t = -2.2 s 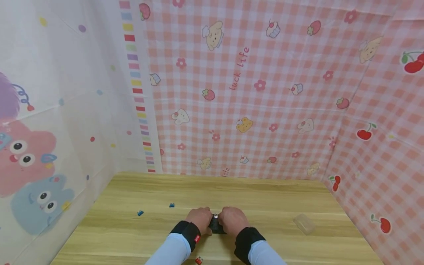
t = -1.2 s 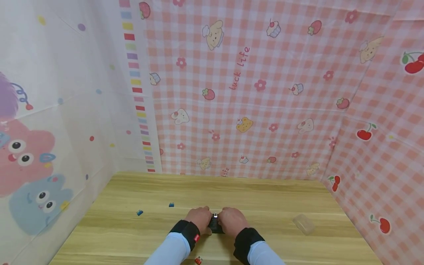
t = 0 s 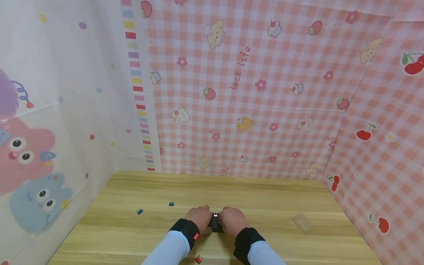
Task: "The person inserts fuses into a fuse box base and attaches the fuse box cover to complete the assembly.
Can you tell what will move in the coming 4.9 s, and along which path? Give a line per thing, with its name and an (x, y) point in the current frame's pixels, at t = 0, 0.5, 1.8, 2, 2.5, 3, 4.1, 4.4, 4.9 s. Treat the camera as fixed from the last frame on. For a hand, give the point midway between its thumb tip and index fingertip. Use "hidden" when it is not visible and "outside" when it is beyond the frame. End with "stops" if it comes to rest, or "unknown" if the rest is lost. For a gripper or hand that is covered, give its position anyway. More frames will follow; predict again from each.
left hand: (209, 221) (209, 222) (198, 216) (198, 216) (195, 217) (191, 218) stops
right hand: (219, 218) (219, 218) (217, 219) (215, 222) (208, 229) (203, 240) (198, 254) (200, 252) (196, 252)

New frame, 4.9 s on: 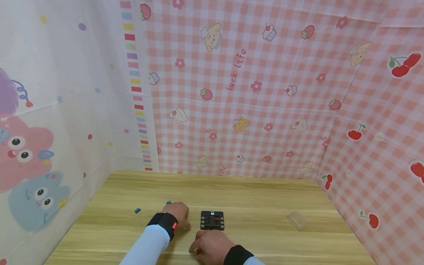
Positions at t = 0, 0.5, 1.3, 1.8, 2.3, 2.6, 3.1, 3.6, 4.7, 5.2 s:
red blade fuse: hidden hidden hidden hidden hidden hidden (206, 238) (210, 235) (220, 219) (223, 218)
left hand: (188, 218) (188, 219) (190, 218) (190, 218) (190, 218) (190, 218) (193, 215) (198, 215) (208, 219) (209, 220)
right hand: (193, 250) (197, 248) (199, 247) (200, 245) (202, 245) (201, 245) (204, 236) (209, 232) (220, 218) (223, 215)

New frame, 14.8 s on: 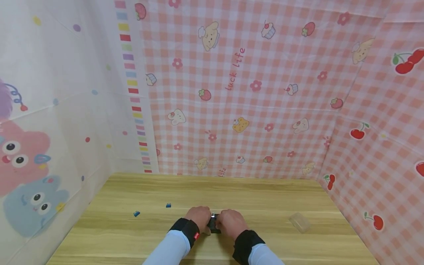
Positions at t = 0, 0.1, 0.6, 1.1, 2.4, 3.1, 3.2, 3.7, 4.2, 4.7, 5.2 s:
left hand: (208, 223) (208, 223) (207, 222) (208, 222) (199, 221) (189, 220) (187, 220) (184, 221) (183, 223) (179, 230) (175, 236)

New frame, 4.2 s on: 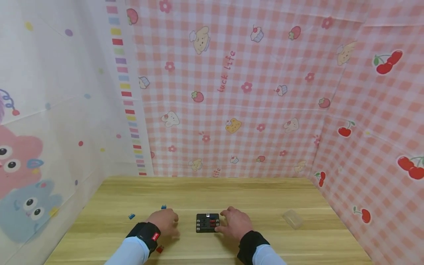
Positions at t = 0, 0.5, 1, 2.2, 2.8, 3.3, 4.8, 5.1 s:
left hand: (178, 224) (174, 231) (170, 236) (164, 243) (165, 240) (169, 235) stops

